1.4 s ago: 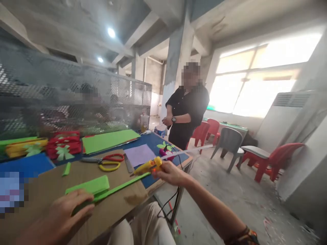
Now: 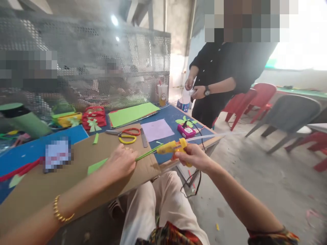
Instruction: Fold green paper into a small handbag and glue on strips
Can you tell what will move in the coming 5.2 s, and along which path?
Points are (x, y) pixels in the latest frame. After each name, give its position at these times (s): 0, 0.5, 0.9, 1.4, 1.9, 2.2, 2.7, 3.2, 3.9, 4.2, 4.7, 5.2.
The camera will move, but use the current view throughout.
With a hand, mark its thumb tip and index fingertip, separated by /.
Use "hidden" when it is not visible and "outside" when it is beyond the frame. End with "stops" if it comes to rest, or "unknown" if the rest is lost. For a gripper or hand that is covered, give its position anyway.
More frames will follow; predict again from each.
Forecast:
yellow hot glue gun: (173, 148) (161, 160) (164, 160) (158, 160) (152, 158) (149, 155) (142, 157) (163, 145) (163, 137) (162, 140) stops
long thin green paper strip: (148, 153) (146, 156) (152, 150) (150, 150) (146, 147) (143, 145) (145, 149) (136, 161) (137, 161) (137, 161) (134, 152) (121, 151)
folded green paper bag body: (99, 167) (99, 167) (99, 167) (99, 167) (99, 167) (99, 167) (99, 167) (99, 167) (99, 167) (99, 167) (96, 168) (94, 177)
left hand: (130, 159)/(131, 164) (132, 160)/(131, 168) (133, 160)/(132, 166) (131, 160)/(128, 168) (128, 158)/(127, 163) (126, 158)/(125, 164) (125, 160)/(125, 165) (116, 157)/(115, 159) (98, 174)/(102, 171) (98, 173)/(105, 169) (94, 170)/(103, 160) (91, 171)/(104, 155)
right hand: (171, 154)/(172, 161) (163, 168)/(167, 170) (165, 167)/(175, 171) (157, 168)/(172, 171) (151, 165)/(165, 167) (147, 163)/(162, 166) (141, 164)/(158, 167) (160, 148)/(177, 154) (165, 139)/(166, 133) (166, 138)/(164, 134) (125, 156)/(127, 157) (125, 149)/(124, 149)

